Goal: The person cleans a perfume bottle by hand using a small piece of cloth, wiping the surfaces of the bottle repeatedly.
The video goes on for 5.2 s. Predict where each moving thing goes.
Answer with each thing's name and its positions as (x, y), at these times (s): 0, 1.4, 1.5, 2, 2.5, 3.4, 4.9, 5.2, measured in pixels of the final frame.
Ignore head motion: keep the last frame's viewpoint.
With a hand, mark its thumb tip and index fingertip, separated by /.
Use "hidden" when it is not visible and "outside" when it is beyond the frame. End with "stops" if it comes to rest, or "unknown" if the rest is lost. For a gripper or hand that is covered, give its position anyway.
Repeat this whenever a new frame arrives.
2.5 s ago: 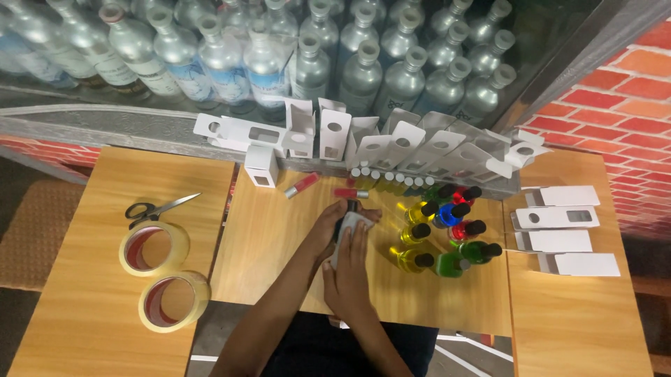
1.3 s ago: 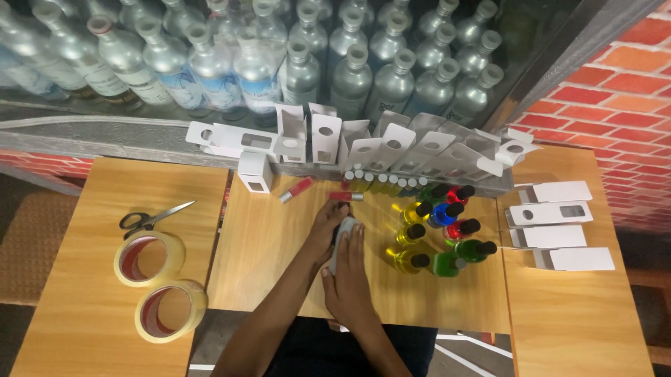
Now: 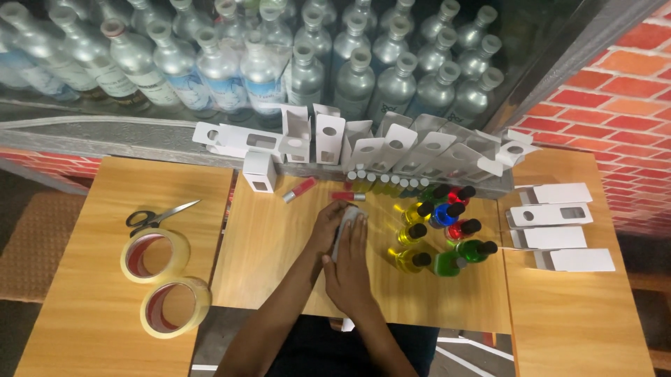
small white cloth: (347, 222) (345, 237) (344, 235) (345, 236) (346, 233) (349, 222) (344, 237) (343, 231)
left hand: (350, 210)/(352, 210) (345, 203)/(350, 211) (345, 201)/(351, 211) (347, 204)/(357, 212) (346, 205)/(355, 212) (349, 207)/(355, 212) (341, 198)/(348, 192) (331, 199)/(341, 202)
right hand: (325, 253)/(348, 219) (321, 271)/(343, 237) (324, 270)/(344, 235) (318, 273)/(342, 238) (319, 268)/(343, 233) (325, 251)/(353, 219) (319, 270)/(343, 236) (315, 264)/(341, 230)

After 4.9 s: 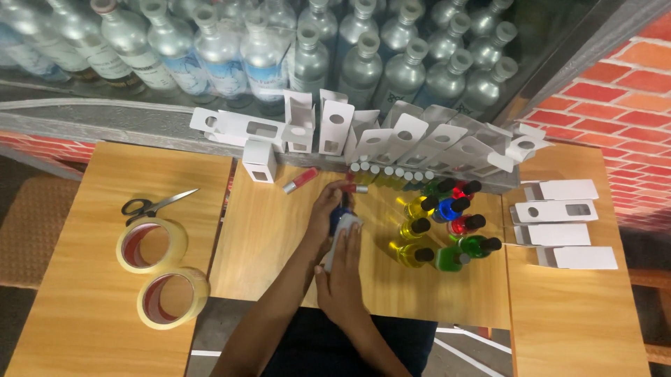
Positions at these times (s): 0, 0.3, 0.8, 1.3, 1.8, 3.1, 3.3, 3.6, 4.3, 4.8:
dark blue perfume bottle with black cap: (339, 217) (334, 213) (348, 212) (347, 209) stops
small white cloth: (345, 229) (344, 222) (367, 204) (363, 211) (366, 207) (355, 215) (362, 203) (359, 210) (366, 204) (362, 204)
left hand: (343, 189)/(349, 183) (331, 189)/(342, 193) (341, 228)/(359, 202) (346, 199)/(347, 195) (348, 197)/(350, 192) (347, 195)/(346, 189) (352, 196)/(347, 190) (346, 197)/(343, 194) (349, 196)/(346, 190) (351, 196)/(348, 189)
right hand: (319, 262)/(344, 227) (315, 256)/(342, 221) (336, 234)/(370, 205) (332, 241)/(362, 211) (340, 239)/(366, 207) (323, 249)/(349, 214) (328, 236)/(358, 203) (330, 244)/(354, 212) (337, 236)/(367, 204) (329, 238)/(360, 205)

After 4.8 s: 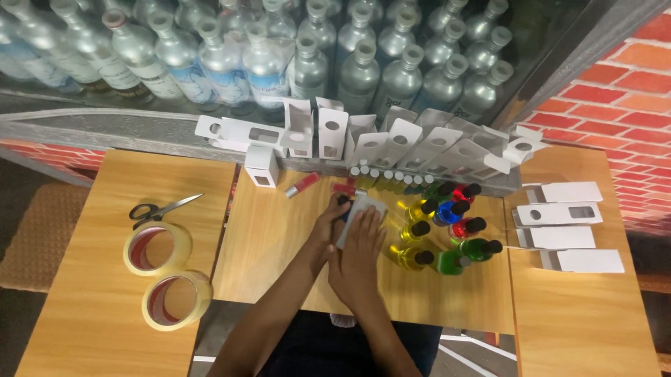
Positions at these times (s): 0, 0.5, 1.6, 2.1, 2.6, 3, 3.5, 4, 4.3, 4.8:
dark blue perfume bottle with black cap: (345, 212) (346, 212) (347, 219) (345, 227) (334, 231) (349, 219) stops
small white cloth: (362, 210) (364, 212) (365, 214) (353, 221) (343, 224) (343, 235) (336, 235) (332, 235) (336, 237) (331, 235)
left hand: (351, 203)/(349, 196) (357, 204)/(353, 199) (356, 204)/(351, 198) (346, 250)/(364, 217) (338, 220)/(352, 198) (347, 205)/(357, 204) stops
right hand: (329, 245)/(360, 212) (332, 246)/(359, 212) (332, 247)/(365, 217) (343, 244)/(359, 216) (340, 253)/(346, 220) (333, 246)/(342, 218) (335, 245)/(331, 225) (339, 247)/(324, 230) (339, 244)/(331, 234) (340, 248)/(326, 227)

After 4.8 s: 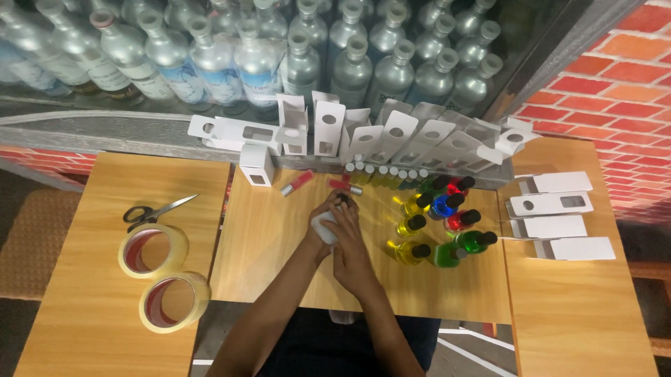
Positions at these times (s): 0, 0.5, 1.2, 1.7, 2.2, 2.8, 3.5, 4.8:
dark blue perfume bottle with black cap: (339, 207) (341, 210) (344, 213) (347, 230) (347, 224) (350, 223) (344, 232) (340, 228)
small white cloth: (324, 226) (349, 212) (353, 211) (372, 216) (355, 224) (362, 218) (359, 221) (337, 238)
left hand: (341, 199)/(349, 195) (344, 210)/(358, 212) (337, 196)/(353, 195) (347, 204)/(363, 214) (342, 207)/(351, 207) (349, 200)/(358, 211) (351, 213)/(358, 223) (353, 207)/(360, 214)
right hand: (333, 239)/(319, 219) (336, 227)/(362, 195) (340, 213)/(355, 198) (367, 207)/(368, 213) (340, 222)/(360, 193) (356, 217)/(357, 204) (351, 213)/(341, 223) (331, 233)/(331, 224)

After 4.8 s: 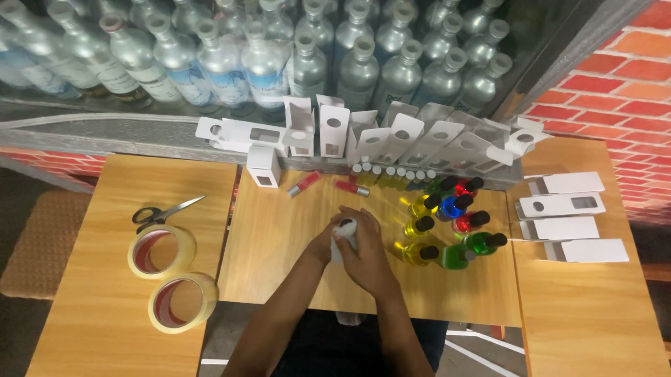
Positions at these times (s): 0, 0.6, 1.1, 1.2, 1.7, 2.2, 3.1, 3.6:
dark blue perfume bottle with black cap: (345, 227) (348, 225) (351, 228) (350, 235) (356, 222) (358, 230) (364, 223) (355, 228)
small white cloth: (343, 237) (344, 233) (347, 238) (346, 244) (348, 225) (349, 233) (354, 228) (349, 231)
left hand: (358, 206)/(365, 213) (360, 211)/(370, 214) (364, 224)/(371, 228) (365, 225)/(372, 230) (371, 224)/(366, 210) (354, 212)/(361, 220) (358, 214)/(358, 220) (354, 214)/(363, 206)
right hand: (337, 232)/(337, 222) (340, 223)/(336, 217) (339, 231)/(336, 220) (338, 240)/(333, 228) (347, 217)/(349, 209) (347, 221)/(344, 221) (355, 211)/(355, 206) (343, 225)/(342, 223)

